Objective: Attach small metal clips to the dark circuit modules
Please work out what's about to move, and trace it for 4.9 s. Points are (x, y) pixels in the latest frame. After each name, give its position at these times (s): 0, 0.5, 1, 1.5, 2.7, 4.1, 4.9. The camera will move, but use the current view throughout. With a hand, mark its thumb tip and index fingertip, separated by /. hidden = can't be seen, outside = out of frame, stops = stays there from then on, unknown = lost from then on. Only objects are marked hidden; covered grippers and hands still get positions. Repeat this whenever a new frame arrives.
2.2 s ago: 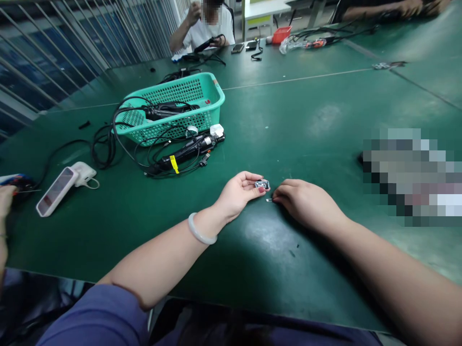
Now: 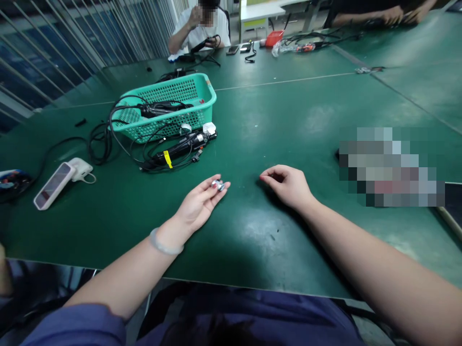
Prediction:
dark circuit module: (218, 185) (161, 197) (169, 193) (245, 169) (249, 175) (254, 177) (257, 179)
left hand: (218, 187)/(219, 177) (167, 197)/(164, 190) (172, 193)/(172, 188) (249, 167)/(253, 166) (252, 175)/(250, 169) (259, 179)/(259, 169) (261, 187)/(263, 169)

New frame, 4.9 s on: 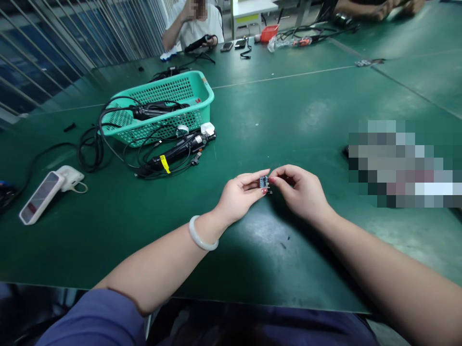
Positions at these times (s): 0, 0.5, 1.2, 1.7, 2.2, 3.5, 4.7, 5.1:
dark circuit module: (263, 182) (260, 179) (259, 178) (260, 181) (261, 181) (255, 177) (249, 173) (257, 181)
left hand: (269, 190)/(270, 170) (269, 189)/(265, 168) (268, 188)/(265, 170) (268, 188)/(264, 171) (270, 187)/(263, 173) (258, 177)/(253, 171) (250, 174)/(244, 172) (258, 178)/(254, 176)
right hand: (271, 176)/(270, 180) (268, 175)/(267, 180) (265, 176)/(266, 182) (267, 177)/(267, 180) (268, 179)/(270, 184) (274, 176)/(272, 181) (259, 177)/(260, 181) (279, 170)/(276, 179)

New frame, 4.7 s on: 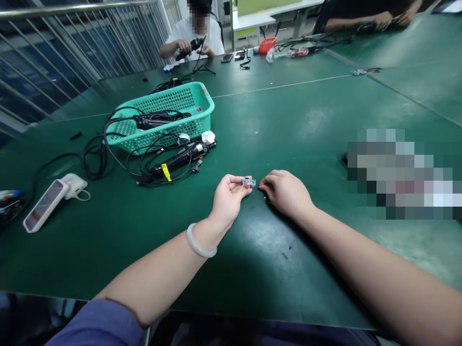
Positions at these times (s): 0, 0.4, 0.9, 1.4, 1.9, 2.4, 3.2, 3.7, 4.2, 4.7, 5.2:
dark circuit module: (249, 182) (257, 190) (263, 197) (256, 190) (253, 187) (257, 188) (258, 189) stops
left hand: (250, 183)/(244, 181) (258, 188)/(255, 185) (262, 194)/(263, 190) (254, 188)/(254, 183) (255, 189)/(249, 176) (263, 192)/(257, 183) (267, 198)/(255, 184) (271, 202)/(255, 187) (270, 200)/(254, 186) (272, 204)/(255, 187) (267, 198)/(253, 185)
right hand: (260, 185)/(260, 190) (279, 179)/(276, 188) (273, 192)/(265, 201) (274, 189)/(272, 191) (271, 194)/(267, 198) (269, 189)/(268, 188) (271, 191)/(266, 196) (268, 191)/(268, 195) (269, 191)/(271, 195) (271, 191)/(269, 197) (267, 192)/(265, 194)

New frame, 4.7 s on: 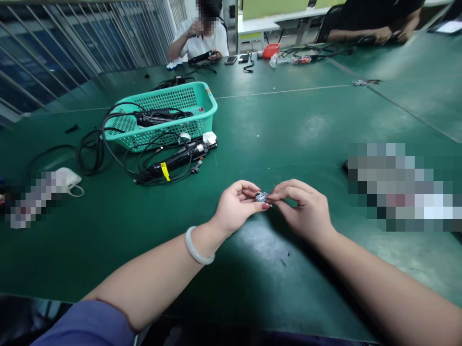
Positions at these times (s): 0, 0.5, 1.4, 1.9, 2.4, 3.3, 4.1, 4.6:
dark circuit module: (261, 197) (258, 196) (256, 190) (252, 190) (250, 189) (251, 189) (253, 189) (258, 198)
long silver metal clip: (268, 206) (268, 206) (268, 206) (265, 206) (268, 205) (267, 199) (269, 195) (261, 197)
left hand: (274, 210)/(257, 192) (269, 203)/(254, 189) (262, 192)/(253, 185) (259, 190)/(251, 185) (257, 191)/(250, 185) (255, 192)/(254, 182) (261, 195)/(254, 186) (270, 205)/(260, 193)
right hand: (273, 196)/(271, 203) (268, 197)/(266, 199) (272, 194)/(266, 189) (272, 201)/(268, 208) (271, 197)/(269, 199) (273, 195)/(270, 201) (279, 192)/(277, 198) (271, 195)/(265, 198)

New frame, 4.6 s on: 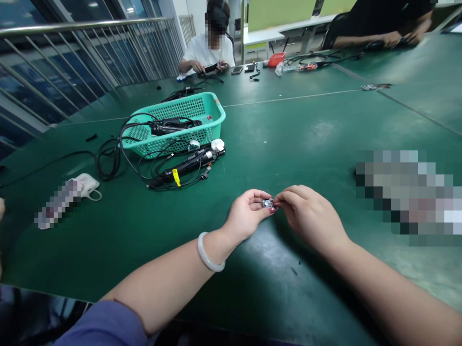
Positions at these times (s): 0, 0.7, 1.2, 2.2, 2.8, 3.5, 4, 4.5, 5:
dark circuit module: (267, 203) (267, 202) (268, 197) (200, 200) (193, 215) (264, 189) (271, 191) (255, 188) (263, 189)
long silver metal clip: (271, 203) hidden hidden hidden (277, 221) stops
left hand: (279, 210)/(269, 198) (276, 208)/(268, 195) (274, 204)/(266, 192) (200, 199)/(201, 194) (197, 217)/(199, 213) (260, 187)/(269, 193) (263, 183)/(273, 186) (252, 181)/(258, 182) (262, 184)/(265, 183)
right hand: (280, 200)/(274, 203) (279, 203)/(272, 198) (277, 198)/(272, 196) (277, 197)/(271, 192) (275, 197)/(268, 192) (278, 195)/(271, 190) (291, 194)/(281, 196) (273, 215)/(271, 217) (285, 196)/(278, 196)

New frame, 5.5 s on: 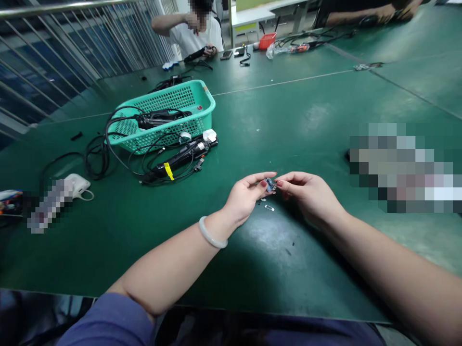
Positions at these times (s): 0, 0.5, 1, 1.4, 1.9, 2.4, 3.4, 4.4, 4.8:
dark circuit module: (270, 185) (271, 186) (267, 181) (267, 182) (262, 179) (252, 177) (266, 183) (264, 183) (251, 174)
left hand: (272, 181)/(274, 176) (275, 183)/(271, 180) (275, 188)/(271, 174) (274, 189)/(272, 175) (267, 181)/(262, 175) (256, 178)/(257, 170) (277, 191)/(262, 180) (279, 193)/(261, 182) (259, 174)/(248, 173)
right hand: (275, 181)/(277, 185) (269, 184)/(276, 187) (265, 179)/(273, 183) (270, 182)/(271, 184) (271, 181)/(268, 181) (266, 192)/(265, 199) (277, 180)/(276, 174) (275, 187)/(263, 179) (276, 191)/(272, 191)

